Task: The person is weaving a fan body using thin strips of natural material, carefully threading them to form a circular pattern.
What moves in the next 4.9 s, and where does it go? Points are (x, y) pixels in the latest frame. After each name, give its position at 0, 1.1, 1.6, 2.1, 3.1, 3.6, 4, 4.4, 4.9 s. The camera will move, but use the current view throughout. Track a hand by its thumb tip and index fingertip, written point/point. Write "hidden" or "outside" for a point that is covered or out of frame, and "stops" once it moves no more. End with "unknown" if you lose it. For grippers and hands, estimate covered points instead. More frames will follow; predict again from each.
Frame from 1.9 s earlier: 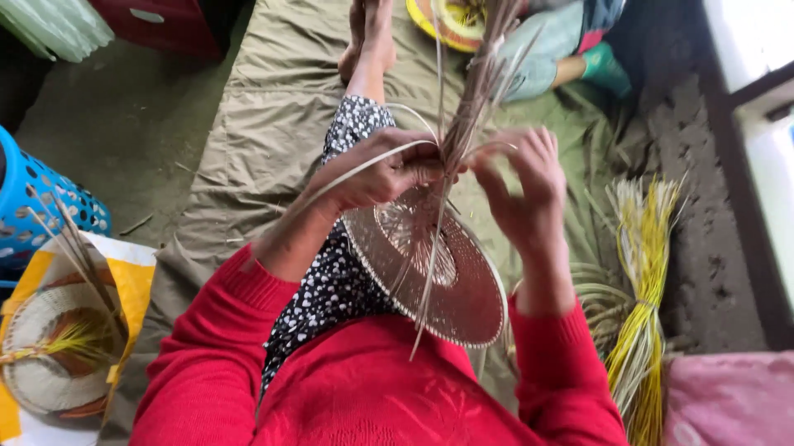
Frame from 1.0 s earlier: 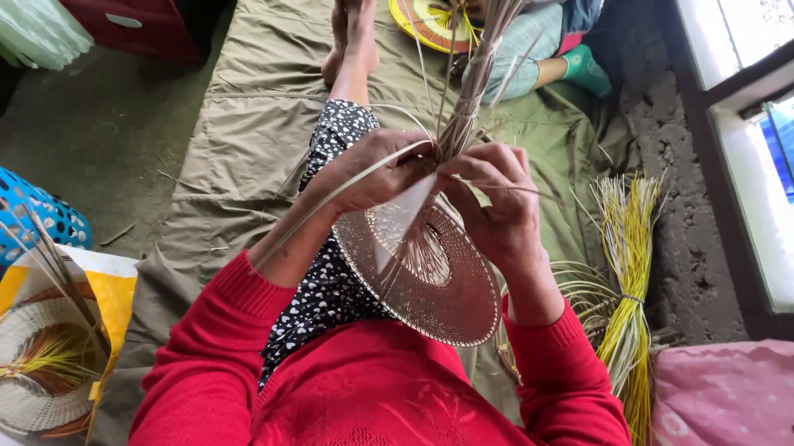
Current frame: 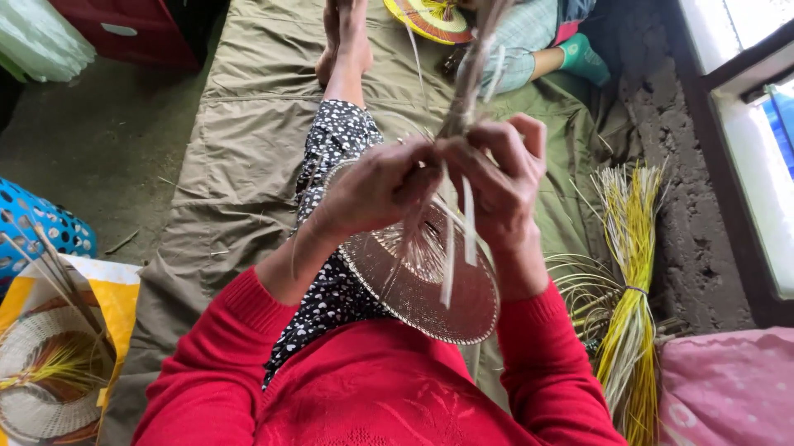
round woven straw fan with bundled strip handle: (419, 235) (410, 231) (367, 213) (358, 228) (349, 235) (351, 231) (362, 231) (362, 234) (373, 234)
left hand: (434, 170)/(438, 171) (427, 177)/(419, 152) (369, 149)/(380, 150) (362, 160)/(377, 166) (358, 158)/(367, 161) (358, 153)/(367, 162) (370, 167)/(383, 165) (365, 166)/(384, 149) (375, 169)/(386, 172)
right hand: (439, 149)/(438, 150) (450, 164)/(426, 147) (337, 289)/(324, 255) (390, 161)/(387, 154) (355, 191)/(341, 188) (361, 185)/(355, 186) (387, 175)/(387, 163) (370, 175)/(368, 170) (375, 164)/(370, 165)

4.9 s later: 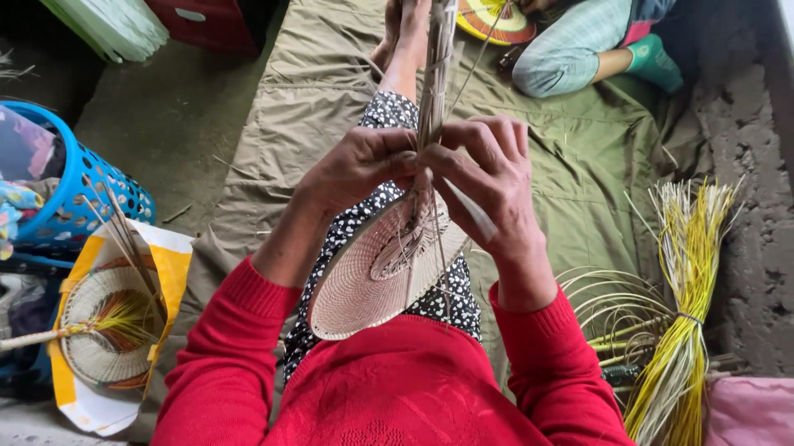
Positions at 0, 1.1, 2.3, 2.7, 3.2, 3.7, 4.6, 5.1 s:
round woven straw fan with bundled strip handle: (414, 228) (416, 226) (411, 224) (412, 222) (408, 220) (415, 222) (435, 228) (430, 228)
left hand: (420, 162)/(431, 166) (415, 150)/(431, 153) (412, 149)/(425, 160) (417, 152)/(429, 149) (417, 144)/(415, 155) (433, 149)/(431, 144) (437, 163)/(458, 145) (435, 153)/(454, 155)
right hand: (422, 156)/(416, 158) (417, 170)/(411, 161) (439, 150)/(439, 148) (435, 127)/(437, 106) (419, 160)/(417, 162) (456, 131)/(441, 124) (459, 190)/(463, 162) (484, 165)/(488, 156)

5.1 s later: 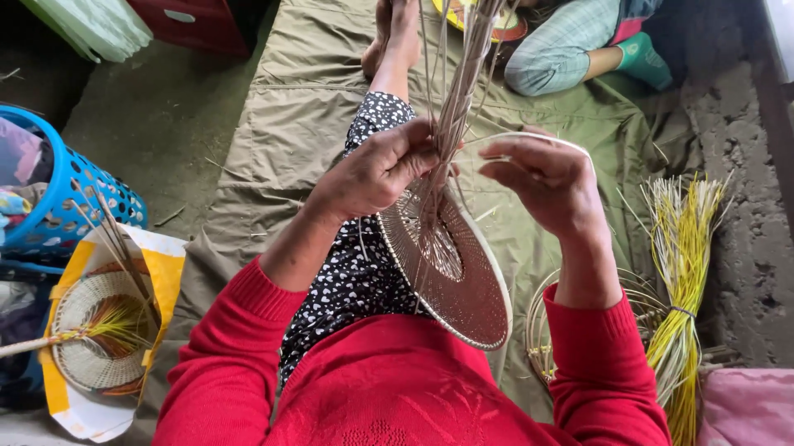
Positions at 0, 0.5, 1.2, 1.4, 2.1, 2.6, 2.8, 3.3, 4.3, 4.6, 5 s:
round woven straw fan with bundled strip handle: (431, 229) (440, 230) (440, 227) (422, 234) (441, 229) (437, 227) (430, 230) (435, 231) (406, 217) stops
left hand: (436, 154)/(454, 157) (454, 164)/(473, 169) (460, 153)/(470, 155) (461, 157)/(478, 150) (460, 157)/(451, 165) (454, 155)/(456, 162) (446, 157)/(463, 144) (448, 152)/(451, 159) (412, 140)/(429, 127) (417, 139)/(425, 153) (419, 151)/(425, 152)
right hand: (483, 166)/(487, 157) (471, 102)/(481, 128) (457, 146)/(469, 150) (429, 203)/(433, 205) (465, 153)/(461, 149) (468, 135)/(473, 137) (443, 203)/(435, 188) (449, 177)/(455, 171) (441, 146)/(448, 110) (447, 146)/(446, 141) (431, 110)/(440, 117)

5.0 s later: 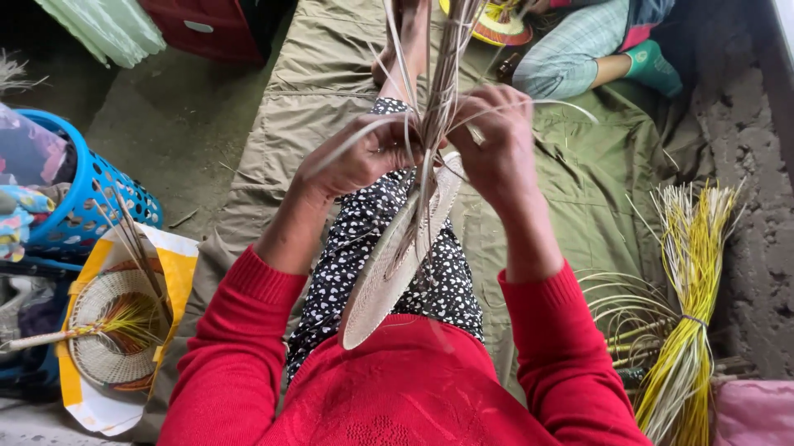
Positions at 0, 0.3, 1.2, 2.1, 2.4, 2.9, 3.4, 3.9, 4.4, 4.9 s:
round woven straw fan with bundled strip handle: (411, 221) (405, 227) (405, 219) (421, 216) (423, 224) (440, 238) (416, 233) (407, 229) (418, 218) (420, 225)
left hand: (425, 153)/(432, 153) (424, 150)/(425, 154) (425, 149)/(426, 155) (428, 134)/(435, 151) (431, 156)/(448, 142) (443, 209)/(466, 191) (420, 193)/(425, 176) (408, 172)/(417, 162) (421, 155)/(419, 152) (429, 164)/(435, 166)
right hand: (438, 113)/(446, 120) (414, 153)/(412, 159) (422, 163)/(439, 163) (461, 162)/(461, 138) (468, 182)/(475, 146) (556, 71)/(552, 72) (449, 190)/(436, 185) (431, 198)/(427, 185) (436, 189)/(436, 175) (438, 202)/(437, 183)

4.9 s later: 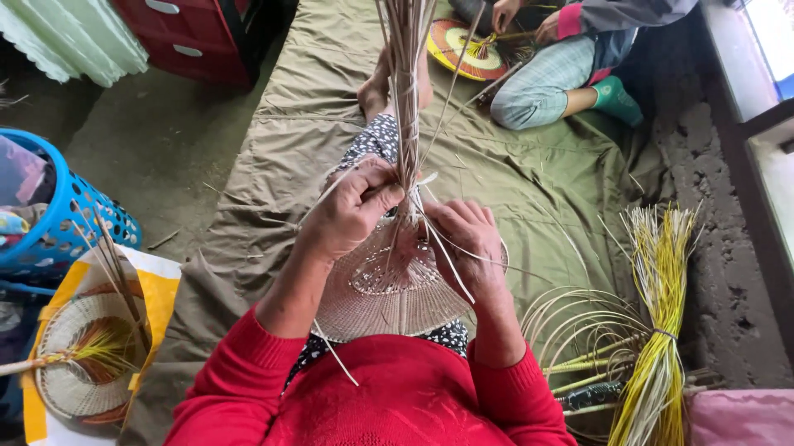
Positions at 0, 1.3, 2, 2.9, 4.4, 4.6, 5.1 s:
left hand: (409, 192)/(415, 194) (405, 175)/(413, 174) (409, 186)/(419, 179) (414, 182)/(422, 189) (416, 184)/(426, 184) (421, 184)/(420, 193) (419, 172)/(416, 180)
right hand: (419, 227)/(418, 210) (415, 214)/(415, 199) (398, 184)/(419, 139) (419, 196)/(413, 192) (425, 182)/(430, 168) (422, 188)/(429, 178) (420, 206)/(422, 185)

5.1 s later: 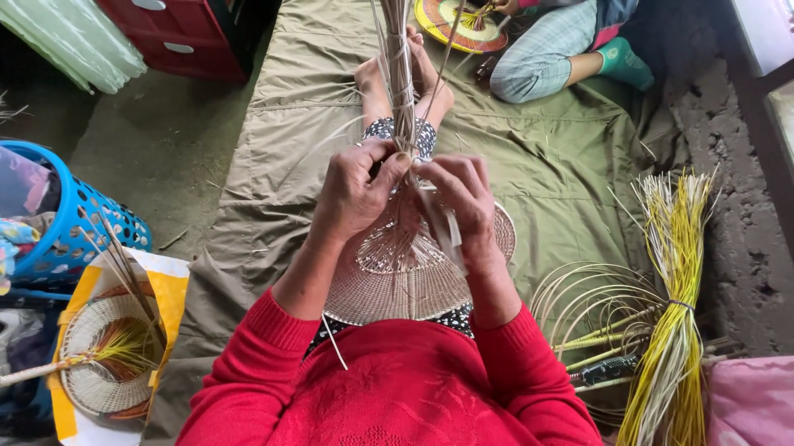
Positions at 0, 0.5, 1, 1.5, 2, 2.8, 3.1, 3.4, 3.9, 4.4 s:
round woven straw fan with bundled strip handle: (406, 232) (412, 237) (410, 230) (406, 230) (419, 222) (396, 224) (401, 232) stops
left hand: (409, 154)/(407, 163) (408, 162)/(403, 187) (412, 159)/(403, 175) (416, 155)/(398, 174) (417, 155)/(431, 147) (399, 174)/(415, 156) (413, 183)/(414, 177) (405, 175)/(411, 171) (406, 175)/(405, 180) (394, 168)/(394, 151)
right hand: (411, 190)/(411, 168) (421, 172)/(406, 174) (405, 150)/(416, 121) (417, 181)/(410, 177) (496, 203)/(501, 147) (430, 309)/(417, 285) (410, 168)/(414, 133) (407, 170)/(402, 165) (424, 201)/(412, 192) (427, 169)/(405, 156)

